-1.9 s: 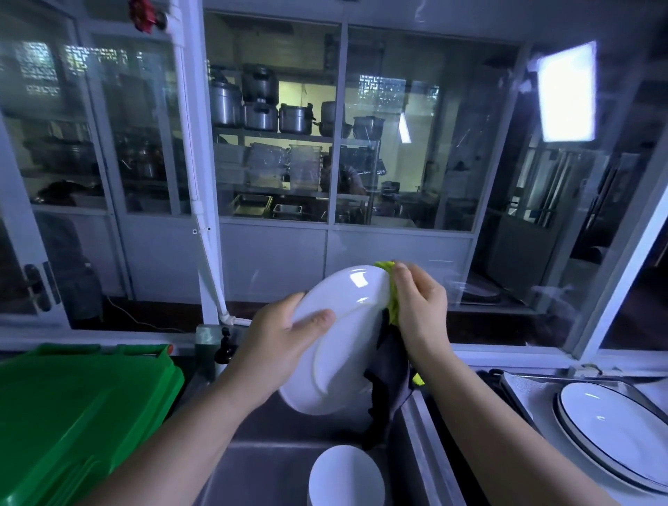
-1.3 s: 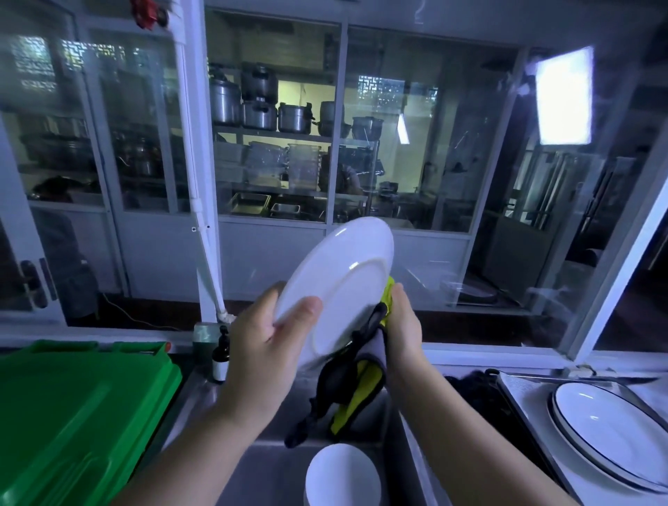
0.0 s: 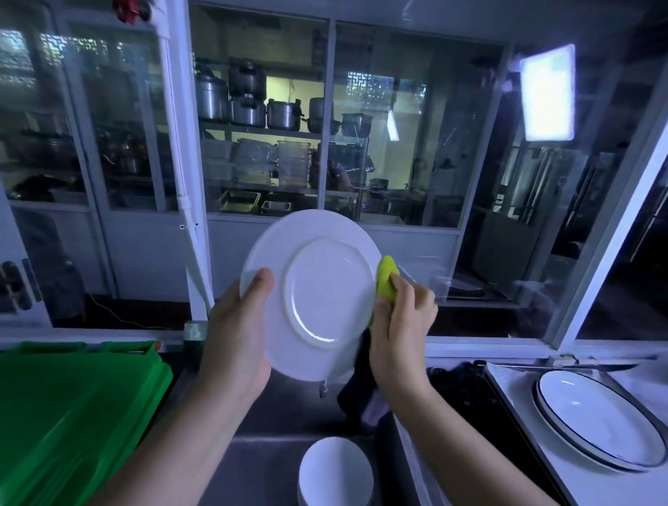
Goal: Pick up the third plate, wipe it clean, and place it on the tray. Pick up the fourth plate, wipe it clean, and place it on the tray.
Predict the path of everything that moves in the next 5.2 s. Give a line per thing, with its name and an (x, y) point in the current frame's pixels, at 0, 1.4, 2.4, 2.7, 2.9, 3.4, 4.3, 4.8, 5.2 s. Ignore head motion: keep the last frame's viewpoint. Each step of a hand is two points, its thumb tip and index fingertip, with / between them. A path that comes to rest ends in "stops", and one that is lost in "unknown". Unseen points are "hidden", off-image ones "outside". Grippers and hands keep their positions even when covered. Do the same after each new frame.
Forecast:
white plate: (313, 295) (265, 342) outside outside outside outside outside hidden hidden
yellow-green and dark gray cloth: (376, 334) (299, 395) outside outside outside outside (624, 457) (392, 436) (370, 451)
left hand: (268, 270)/(282, 262) (243, 319)/(259, 322) (638, 460)/(636, 461) outside outside outside (488, 493)/(486, 470) (313, 479)/(314, 489) (305, 482)/(303, 495)
right hand: (383, 299)/(389, 276) (301, 392)/(299, 359) outside outside outside outside (627, 430)/(622, 405) (396, 417)/(393, 396) (377, 434)/(373, 415)

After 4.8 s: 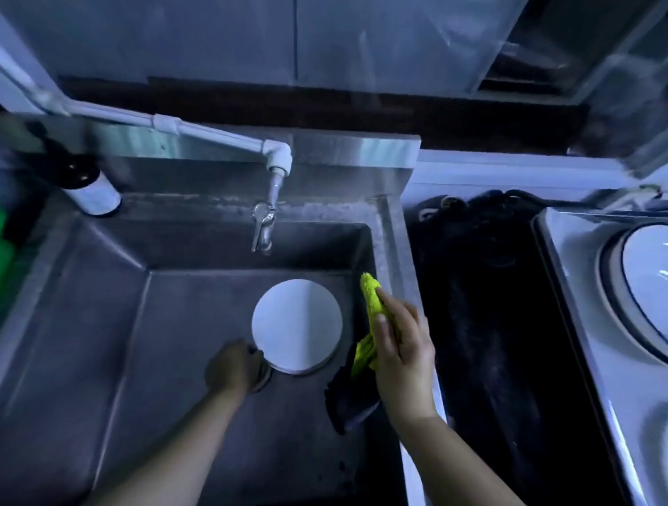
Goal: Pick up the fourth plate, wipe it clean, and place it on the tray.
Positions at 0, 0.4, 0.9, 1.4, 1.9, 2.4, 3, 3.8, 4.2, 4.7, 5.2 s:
white plate: (297, 324) (297, 326) (295, 327) (287, 334) (258, 312) hidden hidden hidden hidden hidden hidden
yellow-green and dark gray cloth: (361, 355) (329, 345) (335, 344) (342, 361) (358, 381) outside hidden hidden hidden hidden hidden
left hand: (257, 350)/(258, 361) (256, 337)/(252, 350) (253, 328)/(258, 337) (232, 329)/(248, 335) (128, 363)/(152, 393) unknown
right hand: (376, 317)/(376, 290) (345, 316)/(340, 295) (350, 318)/(345, 297) (356, 324)/(350, 306) (343, 311)/(339, 300) (446, 322)/(506, 495) unknown

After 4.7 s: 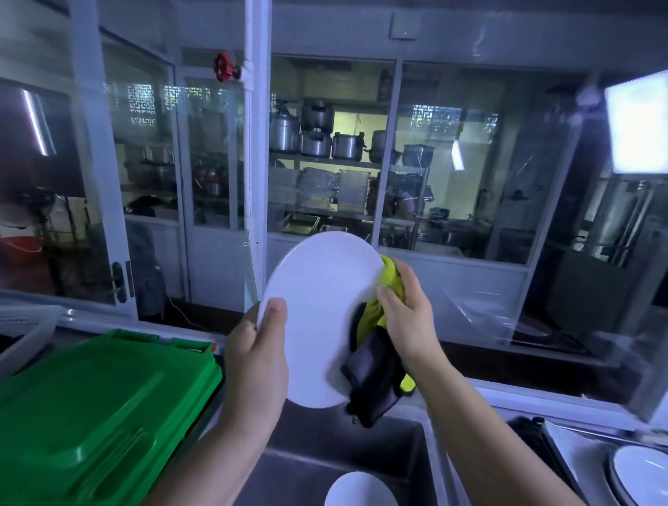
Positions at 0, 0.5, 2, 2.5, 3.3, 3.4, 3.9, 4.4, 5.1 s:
white plate: (326, 318) (341, 356) (369, 341) (355, 327) (354, 299) (359, 301) (352, 319) (355, 337) (364, 343)
yellow-green and dark gray cloth: (376, 336) (409, 340) (435, 320) (413, 356) (421, 375) (422, 365) (387, 373) (412, 346) (406, 335)
left hand: (275, 302)/(292, 316) (326, 298)/(319, 324) (311, 284)/(322, 326) (286, 276)/(318, 305) (286, 281)/(304, 292) (303, 292)/(297, 296) (315, 302)/(323, 303) (315, 304)/(321, 316) (321, 302)/(335, 300)
right hand: (381, 291)/(373, 261) (389, 294)/(382, 266) (373, 310)/(395, 271) (392, 362)/(375, 329) (407, 320)/(409, 300) (413, 316)/(417, 299) (364, 360)/(352, 343) (373, 325)/(393, 295) (367, 326)/(365, 301)

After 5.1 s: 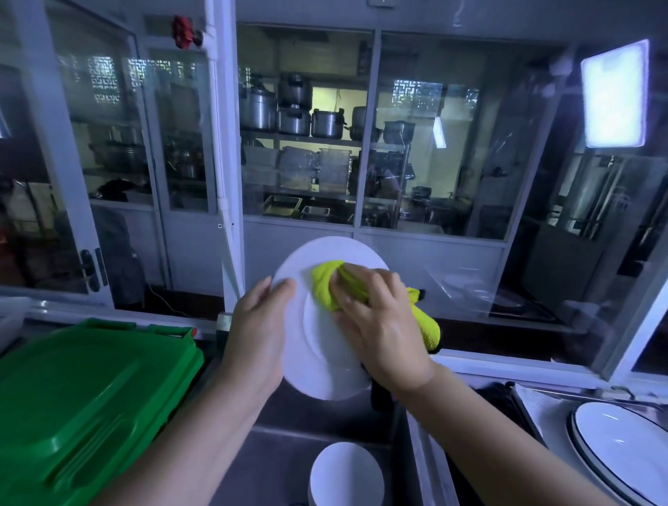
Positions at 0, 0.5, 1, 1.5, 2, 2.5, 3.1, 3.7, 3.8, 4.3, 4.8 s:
white plate: (334, 317) (324, 328) (334, 305) (346, 336) (340, 329) (339, 317) (295, 344) (228, 303) (226, 312) (267, 322) (413, 364)
yellow-green and dark gray cloth: (376, 308) (380, 315) (378, 326) (402, 354) (387, 315) (392, 367) (338, 315) (293, 362) (291, 332) (309, 371) (486, 406)
left hand: (291, 278)/(302, 275) (293, 287)/(293, 303) (304, 285)/(274, 320) (338, 299)/(339, 295) (343, 298)/(316, 323) (307, 321)/(323, 296) (291, 301)/(294, 310) (167, 274)/(182, 267) (170, 280)/(185, 282) (221, 283)/(229, 283) (376, 317)/(388, 315)
right hand: (337, 301)/(335, 276) (376, 275)/(376, 254) (395, 265)/(382, 238) (413, 284)/(396, 284) (397, 258)/(403, 226) (416, 282)/(406, 309) (304, 271)/(302, 247) (302, 301)/(306, 302) (288, 289)/(304, 277) (290, 356)/(298, 335) (501, 368)/(495, 341)

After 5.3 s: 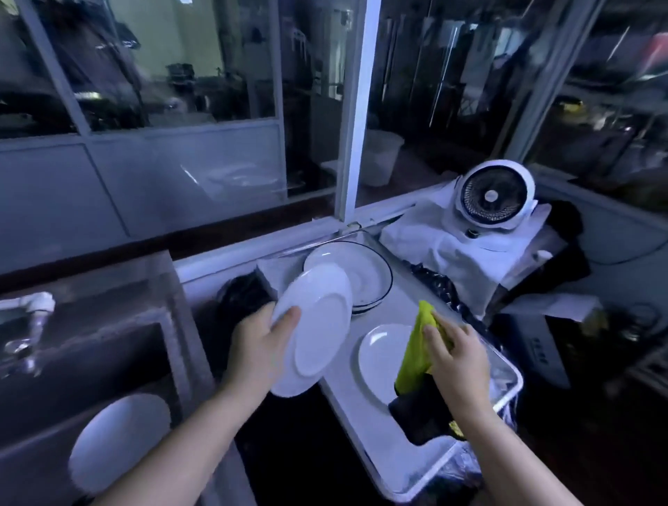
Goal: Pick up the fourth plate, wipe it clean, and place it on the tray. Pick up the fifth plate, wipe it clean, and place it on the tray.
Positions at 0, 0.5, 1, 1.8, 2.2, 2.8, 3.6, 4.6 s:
white plate: (311, 330) (403, 343) (408, 363) (403, 367) (403, 367) (403, 367) (403, 367) hidden
yellow-green and dark gray cloth: (423, 373) (514, 390) (521, 394) (437, 366) (415, 352) (431, 389) (119, 391) (129, 426)
left hand: (294, 307)/(296, 321) (429, 343)/(409, 356) (424, 383)/(425, 373) (401, 425)/(390, 385) (386, 395)/(368, 358) (348, 389)/(344, 361) (58, 461)/(57, 462) (72, 465)/(63, 474)
right hand: (429, 326)/(428, 314) (529, 350)/(528, 339) (537, 357)/(535, 345) (423, 343)/(427, 322) (376, 343)/(374, 330) (407, 411)/(392, 381) (112, 384)/(115, 362) (127, 410)/(135, 393)

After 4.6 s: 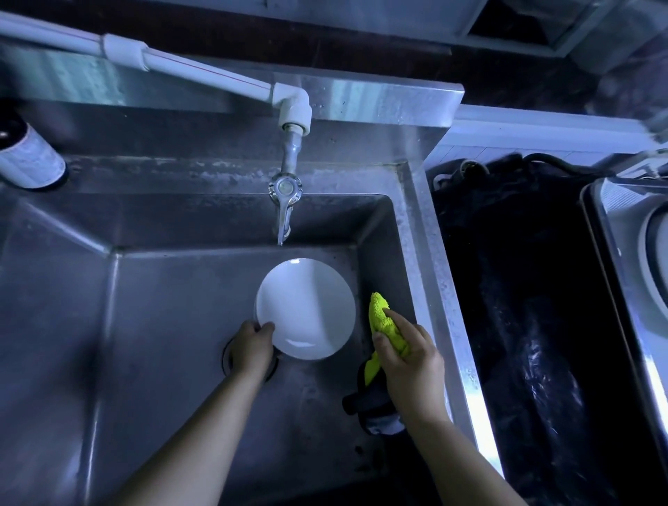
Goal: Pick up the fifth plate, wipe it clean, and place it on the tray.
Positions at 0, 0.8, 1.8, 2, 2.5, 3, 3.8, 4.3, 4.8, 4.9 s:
white plate: (306, 309) (284, 334) hidden hidden hidden hidden hidden hidden hidden hidden
yellow-green and dark gray cloth: (380, 360) (392, 374) hidden hidden hidden hidden hidden hidden hidden hidden
left hand: (269, 328)/(264, 339) (216, 346)/(235, 352) unknown

